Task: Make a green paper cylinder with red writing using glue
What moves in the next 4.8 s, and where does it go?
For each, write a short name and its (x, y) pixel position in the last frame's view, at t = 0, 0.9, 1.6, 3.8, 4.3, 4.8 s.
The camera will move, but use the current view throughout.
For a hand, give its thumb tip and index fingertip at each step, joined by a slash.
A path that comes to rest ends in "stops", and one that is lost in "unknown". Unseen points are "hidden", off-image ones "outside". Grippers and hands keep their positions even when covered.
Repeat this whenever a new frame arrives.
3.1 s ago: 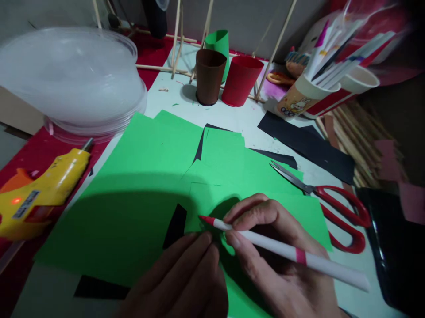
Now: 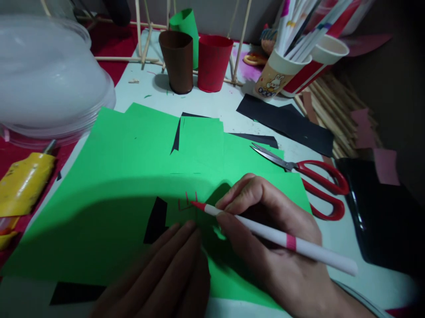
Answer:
white marker with red tip: (274, 236) (302, 251) (298, 243) (310, 239) (342, 249) (347, 253)
right hand: (223, 208)/(236, 225) (245, 213)/(258, 223) (242, 209)/(254, 219) (249, 209)/(262, 227) (266, 207)/(290, 229) (282, 215)/(296, 225)

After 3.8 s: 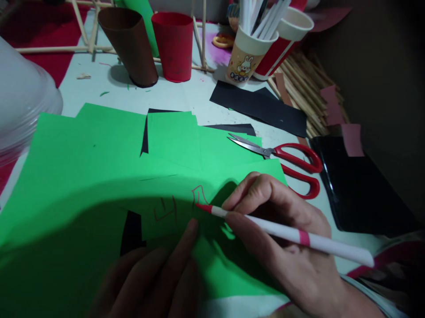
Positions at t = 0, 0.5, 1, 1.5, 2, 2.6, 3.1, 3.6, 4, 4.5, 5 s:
white marker with red tip: (284, 232) (314, 239) (319, 240) (320, 243) (320, 247) (320, 241) (314, 234) (319, 243) (345, 230) (308, 233) (325, 217)
left hand: (182, 282)/(196, 261) (175, 289)/(192, 270) unknown
right hand: (225, 208)/(238, 226) (242, 203)/(265, 225) (259, 209)/(272, 218) (259, 210)/(273, 223) (255, 214)/(273, 233) (264, 212)/(279, 224) (257, 212)/(269, 216) (259, 213)/(280, 227) (278, 195)/(295, 211) (268, 221)/(267, 214) (271, 204)/(268, 208)

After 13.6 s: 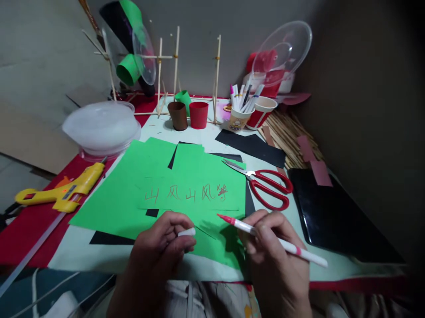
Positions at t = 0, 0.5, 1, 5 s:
white marker with red tip: (272, 240) (257, 243) (260, 246) hidden
small white marker cap: (187, 232) (189, 232) (195, 235) hidden
left hand: (190, 231)/(189, 233) (190, 224)/(190, 231) (193, 229)/(200, 239) (200, 271)/(199, 287)
right hand: (258, 223)/(257, 238) (242, 229)/(244, 243) (238, 233)/(243, 246) (230, 174)/(223, 173)

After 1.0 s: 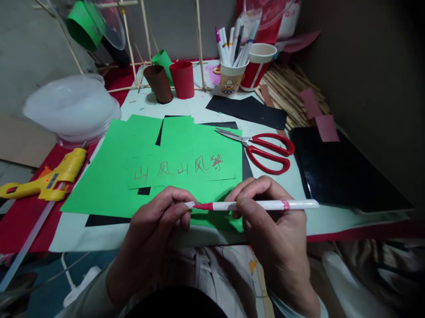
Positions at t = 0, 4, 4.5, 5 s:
left hand: (186, 199)/(194, 207) (198, 236)/(199, 250) (199, 235)/(204, 244) (184, 202)/(196, 188)
right hand: (232, 195)/(239, 207) (224, 141)/(217, 141) (235, 145)/(222, 148) (245, 148)/(225, 151)

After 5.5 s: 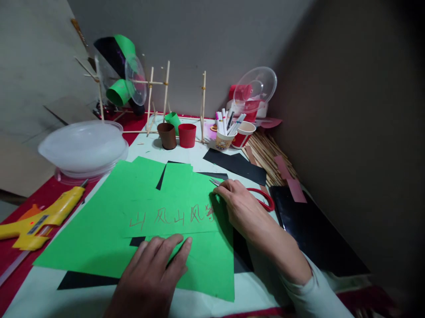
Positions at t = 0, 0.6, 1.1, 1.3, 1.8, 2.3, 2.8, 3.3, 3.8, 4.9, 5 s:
green paper strip: (177, 216) (172, 214) (171, 209) (172, 202) (179, 199) (177, 202) (157, 189) (152, 186) (184, 212) (189, 220) (190, 218)
left hand: (178, 257)/(190, 241) (182, 255)/(192, 241) (179, 258)/(191, 241) (181, 256)/(192, 237) (182, 254)/(192, 243) (136, 202)/(157, 199) (104, 164)/(110, 176) (103, 171)/(110, 175) unknown
right hand: (234, 201)/(216, 201) (222, 203)/(214, 208) (217, 196)/(209, 195) (215, 198)/(207, 200) (211, 197)/(203, 193) (205, 190)/(196, 176) (201, 195)/(199, 198) (204, 192)/(198, 197) (210, 181)/(216, 161) (215, 202)/(195, 201) (217, 200)/(198, 199)

